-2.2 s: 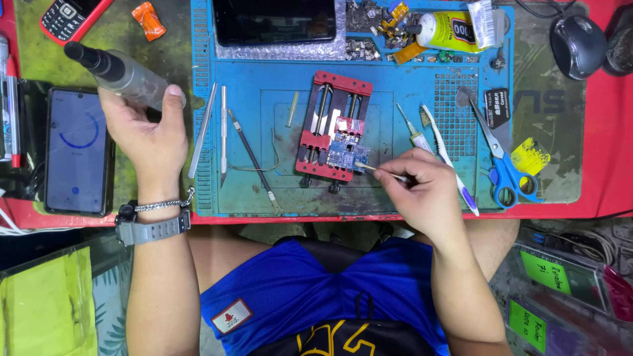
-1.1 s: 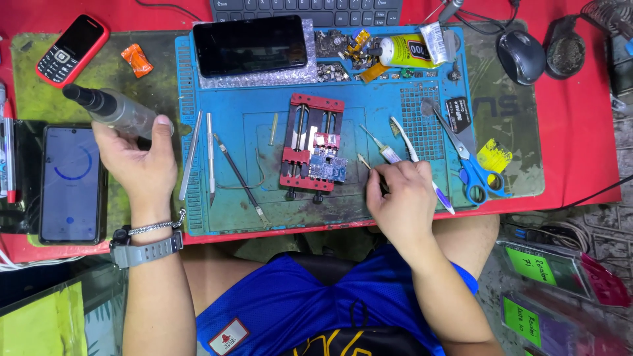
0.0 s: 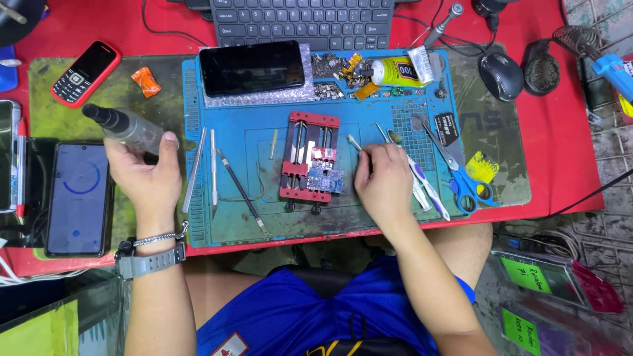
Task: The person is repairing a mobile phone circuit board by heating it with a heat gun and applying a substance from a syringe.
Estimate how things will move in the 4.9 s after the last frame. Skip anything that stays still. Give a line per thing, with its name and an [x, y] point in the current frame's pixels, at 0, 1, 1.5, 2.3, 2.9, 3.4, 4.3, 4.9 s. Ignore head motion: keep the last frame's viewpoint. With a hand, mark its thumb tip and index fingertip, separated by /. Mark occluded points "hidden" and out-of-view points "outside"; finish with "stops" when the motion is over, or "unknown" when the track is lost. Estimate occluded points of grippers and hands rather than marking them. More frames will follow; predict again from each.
cotton swab: [358, 147] [334, 135] [342, 137] stops
black heat gun: hidden hidden hidden hidden hidden hidden [486, 211] [473, 206]
left hand: [168, 135]/[136, 124] [168, 133]/[143, 131] [171, 134]/[141, 130] [164, 129]/[141, 132] [159, 124]/[123, 114] [160, 127]/[129, 127] [161, 128]/[122, 115] [160, 128]/[125, 118]
right hand: [364, 155]/[365, 151] [345, 139]/[345, 133] [367, 182]/[367, 174] unknown

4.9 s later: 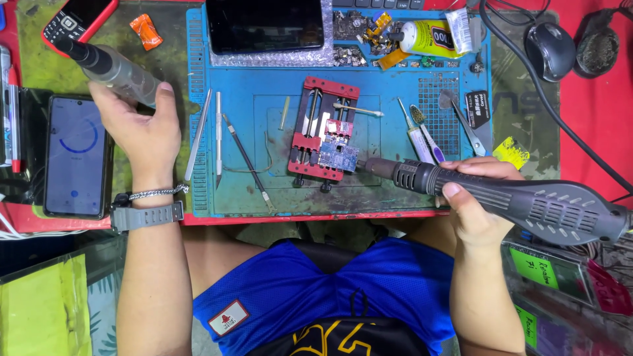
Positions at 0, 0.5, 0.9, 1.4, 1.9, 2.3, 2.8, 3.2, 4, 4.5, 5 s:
black heat gun: [497, 196] [494, 192] [495, 192] [494, 190] [492, 193] [493, 191] [489, 191] [487, 189] [481, 187] [474, 188] [474, 188]
right hand: [449, 183]/[468, 172] [450, 181]/[469, 168] [447, 181]/[463, 169] [446, 181]/[462, 169] [444, 184]/[460, 172] [445, 180]/[462, 169] [441, 181]/[457, 168] [439, 179]/[455, 166] [439, 176]/[459, 165] [430, 180]/[446, 166] [428, 180]/[445, 166]

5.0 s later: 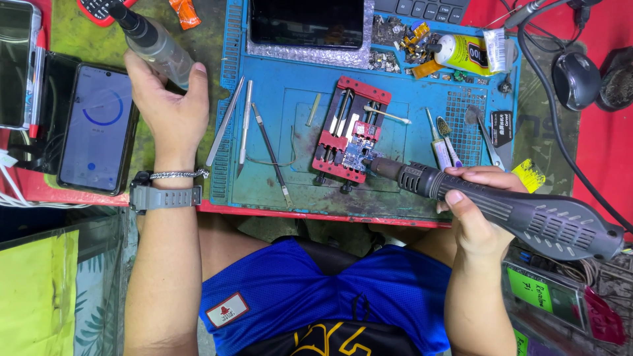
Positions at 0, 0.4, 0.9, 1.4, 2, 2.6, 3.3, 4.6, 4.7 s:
black heat gun: [498, 205] [499, 204] [499, 204] [496, 201] [496, 204] [494, 210] [491, 209] [484, 205] [484, 205]
right hand: [453, 192]/[471, 180] [454, 192]/[470, 180] [454, 191]/[473, 179] [451, 189]/[470, 176] [452, 192]/[471, 180] [444, 197]/[463, 185] [438, 195]/[457, 185] stops

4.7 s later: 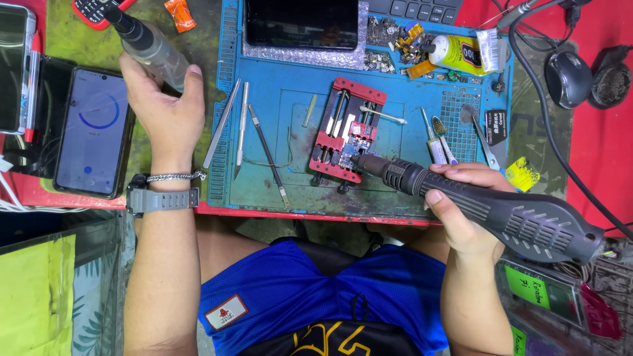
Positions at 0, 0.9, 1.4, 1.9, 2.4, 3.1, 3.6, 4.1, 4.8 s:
black heat gun: [481, 203] [495, 207] [495, 208] [492, 206] stops

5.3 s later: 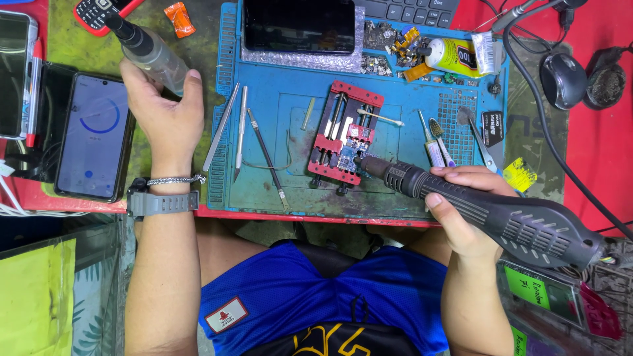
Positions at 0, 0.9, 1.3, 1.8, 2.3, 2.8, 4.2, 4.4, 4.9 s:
black heat gun: [482, 207] [482, 204] [481, 206] [480, 204] [480, 207] [487, 211] [497, 217] stops
right hand: [433, 194]/[451, 183] [434, 191]/[454, 180] [431, 192]/[451, 180] [432, 191]/[451, 180] [432, 193]/[451, 182] [436, 198]/[455, 185] [443, 203]/[464, 192] stops

